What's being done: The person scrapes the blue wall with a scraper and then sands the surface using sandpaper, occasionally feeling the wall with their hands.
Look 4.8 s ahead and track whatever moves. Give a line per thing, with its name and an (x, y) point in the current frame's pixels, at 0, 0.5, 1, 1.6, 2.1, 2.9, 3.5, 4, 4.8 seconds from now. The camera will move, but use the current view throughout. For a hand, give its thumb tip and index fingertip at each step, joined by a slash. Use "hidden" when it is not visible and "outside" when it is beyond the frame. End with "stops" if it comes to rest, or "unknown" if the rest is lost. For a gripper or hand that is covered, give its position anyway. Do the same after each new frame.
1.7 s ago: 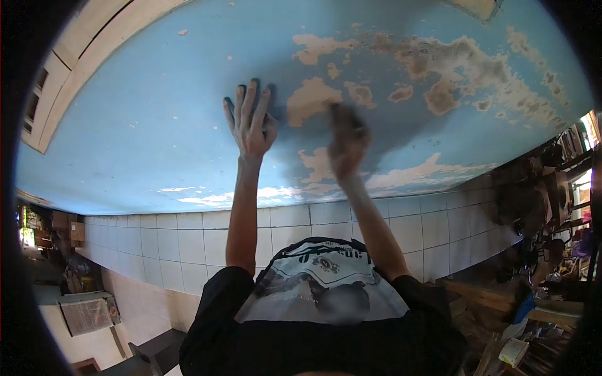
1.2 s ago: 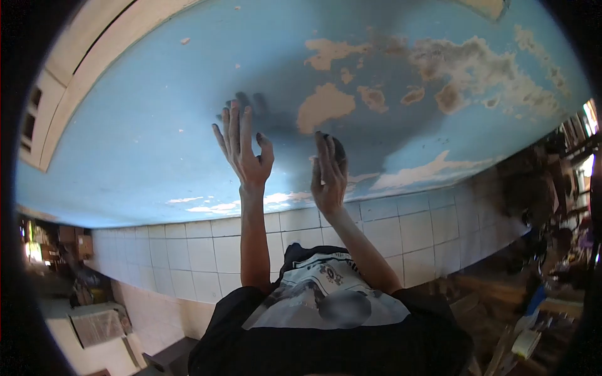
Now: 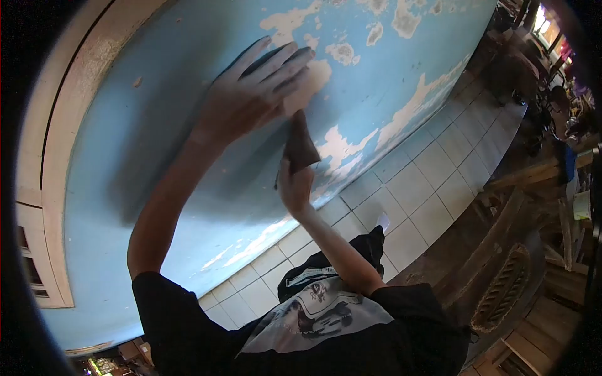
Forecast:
folded dark sandpaper sheet: (301, 144) (306, 141) (313, 132) (316, 125) (316, 124) (361, 109) (312, 125) stops
right hand: (290, 149)/(298, 133) (294, 144)/(310, 119) (296, 140)/(306, 115) (307, 135)/(318, 106) (297, 140)/(309, 112) (341, 116)/(354, 96) (291, 137)/(294, 116) (278, 136)/(313, 106) (272, 155)/(276, 125)

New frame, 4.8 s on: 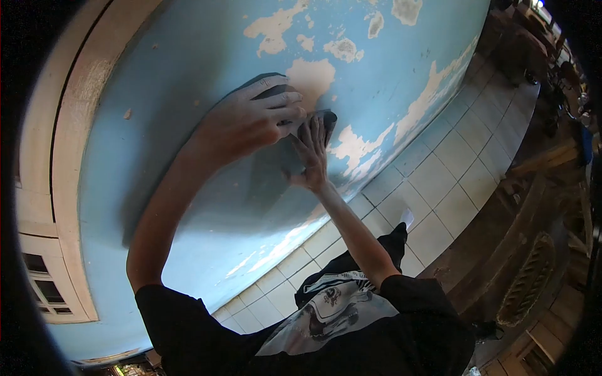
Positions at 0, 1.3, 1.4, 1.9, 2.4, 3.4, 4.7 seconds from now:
folded dark sandpaper sheet: (321, 126) (319, 138) (332, 125) (324, 140) (317, 132) (336, 121) (315, 133)
left hand: (268, 127)/(284, 123) (292, 68)/(308, 29) (291, 74)/(308, 35) (291, 76)/(306, 36) (285, 70)/(299, 35) (287, 78)/(300, 43) (286, 71)/(303, 37)
right hand: (283, 164)/(285, 132) (307, 143)/(319, 118) (323, 129)/(335, 102) (313, 146)/(327, 119) (306, 145)/(325, 111) (316, 128)/(333, 106) (290, 149)/(310, 120)

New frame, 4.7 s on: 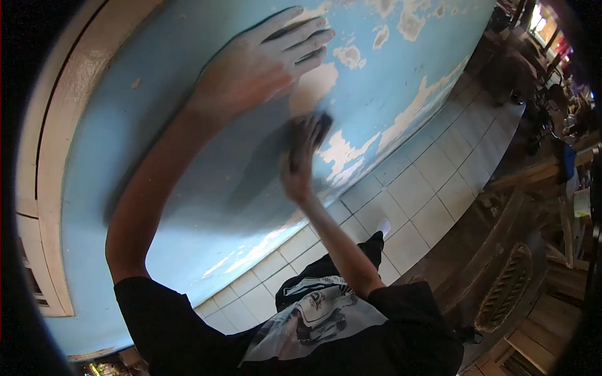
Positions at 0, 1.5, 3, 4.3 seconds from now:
folded dark sandpaper sheet: (310, 133) (312, 137) (337, 128) (310, 138)
right hand: (285, 147)/(307, 120) (297, 146)/(308, 121) (318, 148)/(340, 117) (286, 149)/(309, 123)

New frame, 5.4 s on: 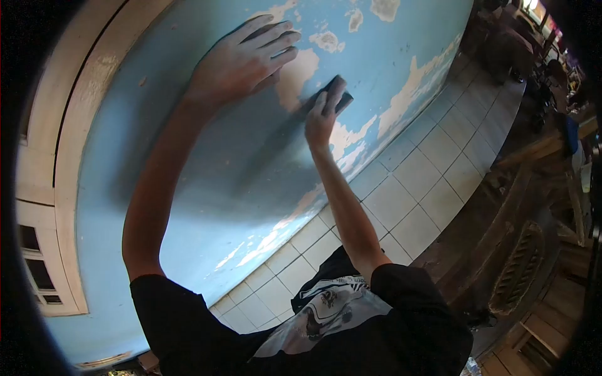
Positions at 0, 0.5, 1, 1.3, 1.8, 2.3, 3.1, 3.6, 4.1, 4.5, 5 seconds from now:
folded dark sandpaper sheet: (335, 96) (305, 116) (341, 55) (343, 51) (318, 59) (311, 118) (325, 105) (331, 100) (312, 117) (326, 109) (303, 116)
left hand: (275, 67)/(287, 47) (269, 95)/(288, 69) (266, 44)/(284, 12) (267, 39)/(284, 10) (262, 36)/(282, 10) (266, 32)/(281, 4) (271, 31)/(285, 6) (272, 57)/(296, 30) (271, 71)/(289, 41) (269, 74)/(285, 47) (266, 104)/(282, 77)
right hand: (322, 97)/(334, 81) (288, 125)/(298, 101) (323, 57)/(331, 40) (327, 52)/(338, 44) (299, 83)/(302, 50) (301, 134)/(302, 109) (316, 117)/(319, 94) (322, 120)/(324, 97) (311, 138)/(309, 115) (318, 133)/(314, 105) (308, 137)/(302, 114)

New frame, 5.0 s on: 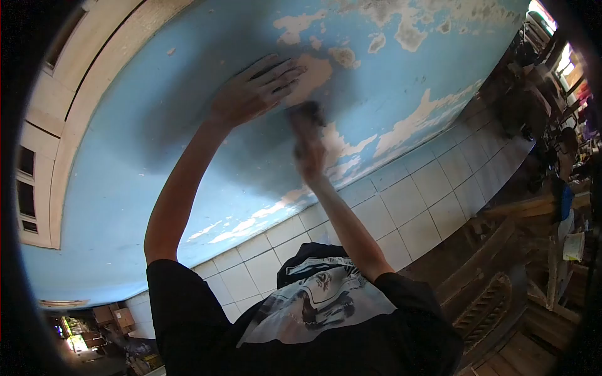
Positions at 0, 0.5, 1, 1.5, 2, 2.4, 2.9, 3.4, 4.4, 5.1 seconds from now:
folded dark sandpaper sheet: (307, 118) (320, 124) (318, 119) (310, 126) (293, 133) (332, 122) (323, 122) (297, 132) (299, 136) (308, 125)
left hand: (275, 99)/(296, 79) (277, 93)/(292, 80) (285, 90)/(304, 80) stops
right hand: (306, 138)/(306, 116) (302, 135)/(312, 123) (299, 128)/(323, 105) (290, 140)/(311, 113) (279, 146)/(293, 121) (312, 131)/(334, 113) (311, 132)/(323, 110) (284, 146)/(295, 119) (286, 145)/(299, 122) (296, 131)/(305, 112)

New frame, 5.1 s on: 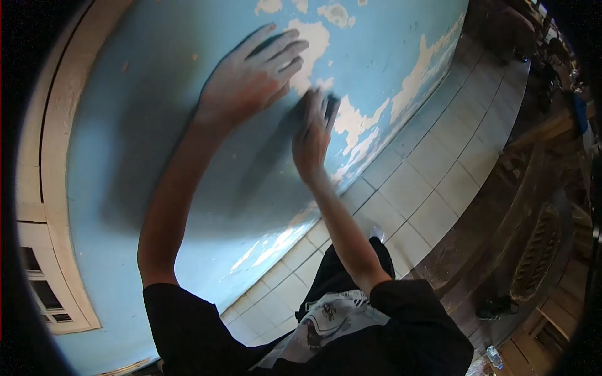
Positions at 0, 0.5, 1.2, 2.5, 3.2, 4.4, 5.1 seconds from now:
folded dark sandpaper sheet: (321, 106) (320, 114) (328, 104) (330, 105) (328, 111) (325, 116) (326, 120)
left hand: (285, 76)/(297, 55) (286, 76)/(298, 56) (284, 78)/(301, 55) (284, 76)/(297, 57) (284, 77)/(298, 56) (289, 81)/(314, 57) (287, 84)/(307, 57)
right hand: (309, 118)/(312, 92) (308, 133)/(313, 100) (309, 124)/(319, 97) (314, 121)/(322, 96) (322, 123)/(326, 97) (318, 126)/(323, 102) (320, 134)/(323, 105)

